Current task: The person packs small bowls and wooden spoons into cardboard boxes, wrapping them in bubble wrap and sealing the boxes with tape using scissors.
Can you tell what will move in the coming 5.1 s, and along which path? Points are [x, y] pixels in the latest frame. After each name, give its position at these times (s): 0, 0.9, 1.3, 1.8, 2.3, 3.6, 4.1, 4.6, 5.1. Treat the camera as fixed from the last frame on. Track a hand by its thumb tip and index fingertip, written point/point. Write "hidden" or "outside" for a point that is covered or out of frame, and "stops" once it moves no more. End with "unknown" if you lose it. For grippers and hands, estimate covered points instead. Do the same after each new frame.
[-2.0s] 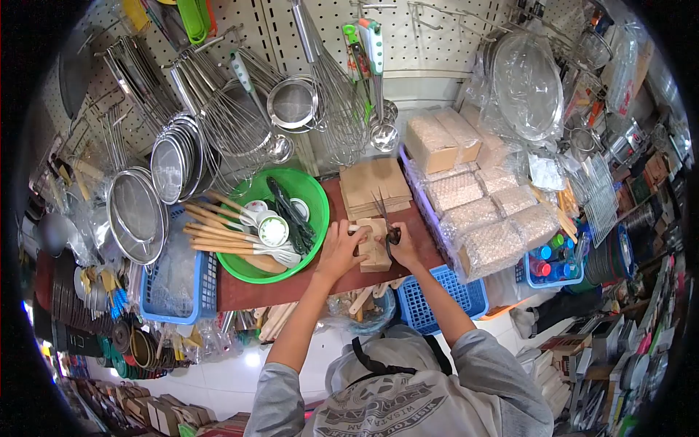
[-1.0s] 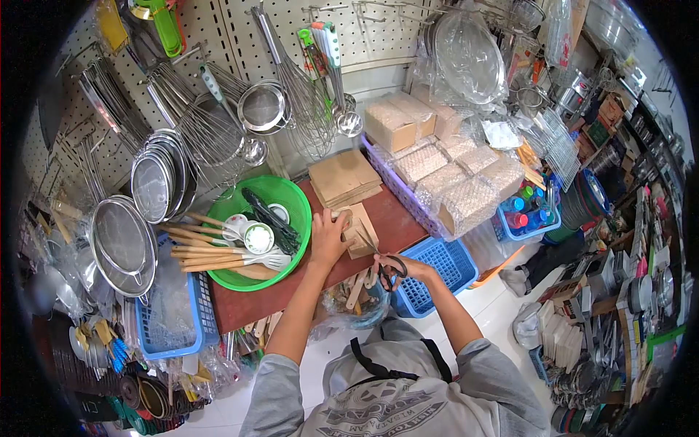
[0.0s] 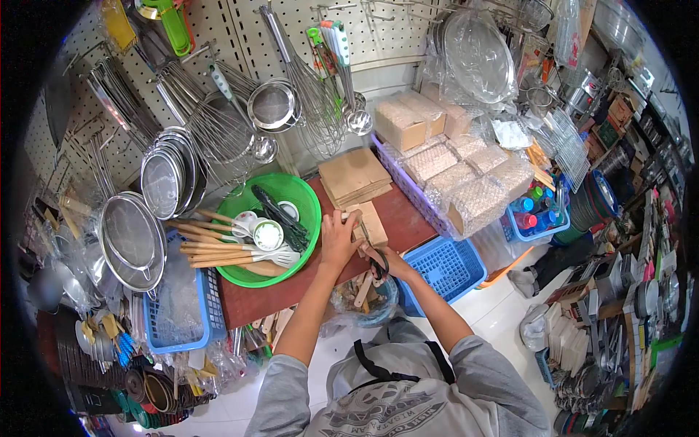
black-handled scissors: [372, 253] [385, 207] [389, 212] [384, 207] [380, 194] stops
clear tape roll: [348, 221] [343, 221] [344, 230] [341, 232] [329, 242] stops
left hand: [360, 241]/[357, 214] [360, 239]/[349, 211] [363, 241]/[343, 213] [363, 241]/[341, 218] [367, 238]/[360, 225] [361, 226]/[360, 226] stops
right hand: [365, 246]/[367, 261] [385, 208]/[382, 227] [388, 227]/[398, 217] [388, 229]/[395, 219] [377, 228]/[382, 224] [371, 221]/[375, 216] stops

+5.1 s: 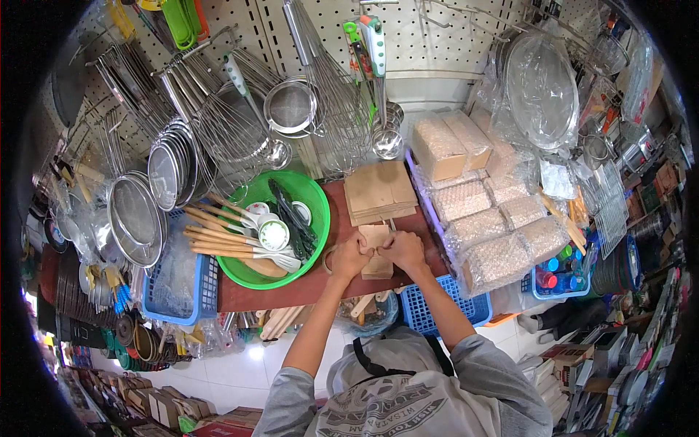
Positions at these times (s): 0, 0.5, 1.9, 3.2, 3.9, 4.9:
bubble wrap sheet: [173, 275] [173, 275] [173, 275] [164, 280] [160, 281] [150, 290]
left hand: [372, 252]/[363, 249] [371, 247]/[360, 246] [301, 283]/[300, 277] [160, 300]/[161, 297] [164, 299]/[151, 287] [154, 300]/[147, 296]
right hand: [380, 250]/[389, 247] [379, 247]/[392, 244] [315, 277]/[312, 268] [186, 303]/[174, 286] [168, 286]/[165, 282] [157, 286]/[156, 277]

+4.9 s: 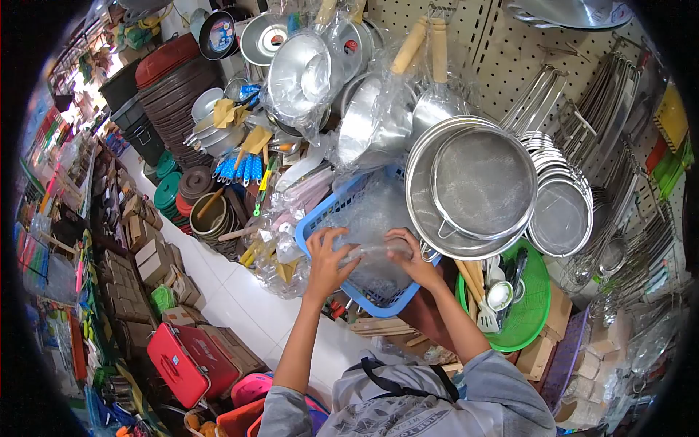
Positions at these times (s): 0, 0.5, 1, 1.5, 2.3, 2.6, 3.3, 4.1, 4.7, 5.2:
bubble wrap sheet: [369, 247] [366, 280] [409, 335] [479, 382] [544, 400] [557, 397] [551, 403] [551, 408] [546, 411] [545, 413]
left hand: [358, 258]/[355, 247] [324, 261]/[314, 241] [348, 293]/[329, 272] [445, 341]/[433, 317] [528, 378]/[535, 366] [540, 379]/[547, 368] [548, 380]/[545, 374] [540, 386]/[546, 377] [537, 380]/[535, 374] [532, 387]/[538, 381]
right hand: [386, 254]/[386, 238] [401, 275]/[388, 254] [431, 303]/[417, 298] [495, 327]/[477, 315] [567, 369]/[559, 359] [580, 371]/[575, 362] [577, 366]/[572, 361] [567, 381]/[564, 374] [573, 377]/[571, 373] [560, 392]/[555, 386]

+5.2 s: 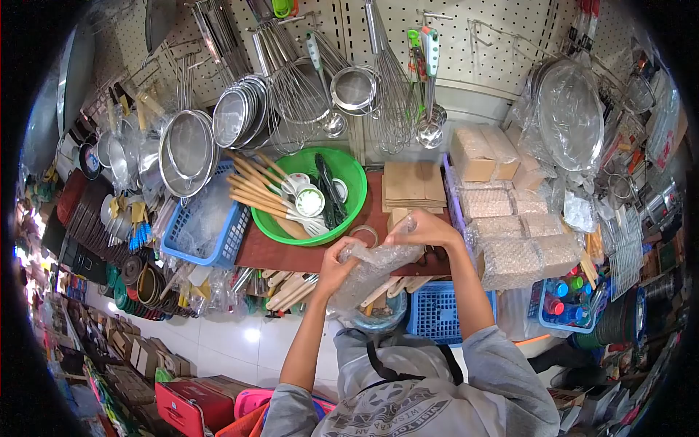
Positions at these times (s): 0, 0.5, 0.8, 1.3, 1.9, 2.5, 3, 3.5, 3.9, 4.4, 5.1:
small cardboard box: [402, 227] [402, 227] [402, 227] hidden hidden [405, 224] [401, 234] [433, 212] [425, 203] [403, 225] [402, 248]
bubble wrap sheet: [367, 273] [364, 267] [365, 258] [391, 244] [390, 225] [395, 237] [392, 238] [387, 237] [389, 245] [403, 222] [397, 215]
left hand: [360, 257]/[363, 247] [360, 250]/[360, 245] [354, 248]/[353, 249] [370, 262]/[372, 255] [376, 226]/[371, 223] [394, 241]/[377, 225] [392, 251]/[372, 229] [373, 240]/[364, 226] [383, 237]/[376, 227] [383, 242]/[382, 225] [377, 237]/[371, 216]
right hand: [391, 242]/[391, 241] [377, 260]/[381, 251] [380, 240]/[383, 238] [396, 194]/[397, 193] [412, 235]/[422, 225] [406, 242]/[417, 228] [398, 250]/[418, 220] [421, 224]/[450, 203] [418, 222]/[442, 187] [410, 244]/[402, 207] [412, 261]/[396, 236]

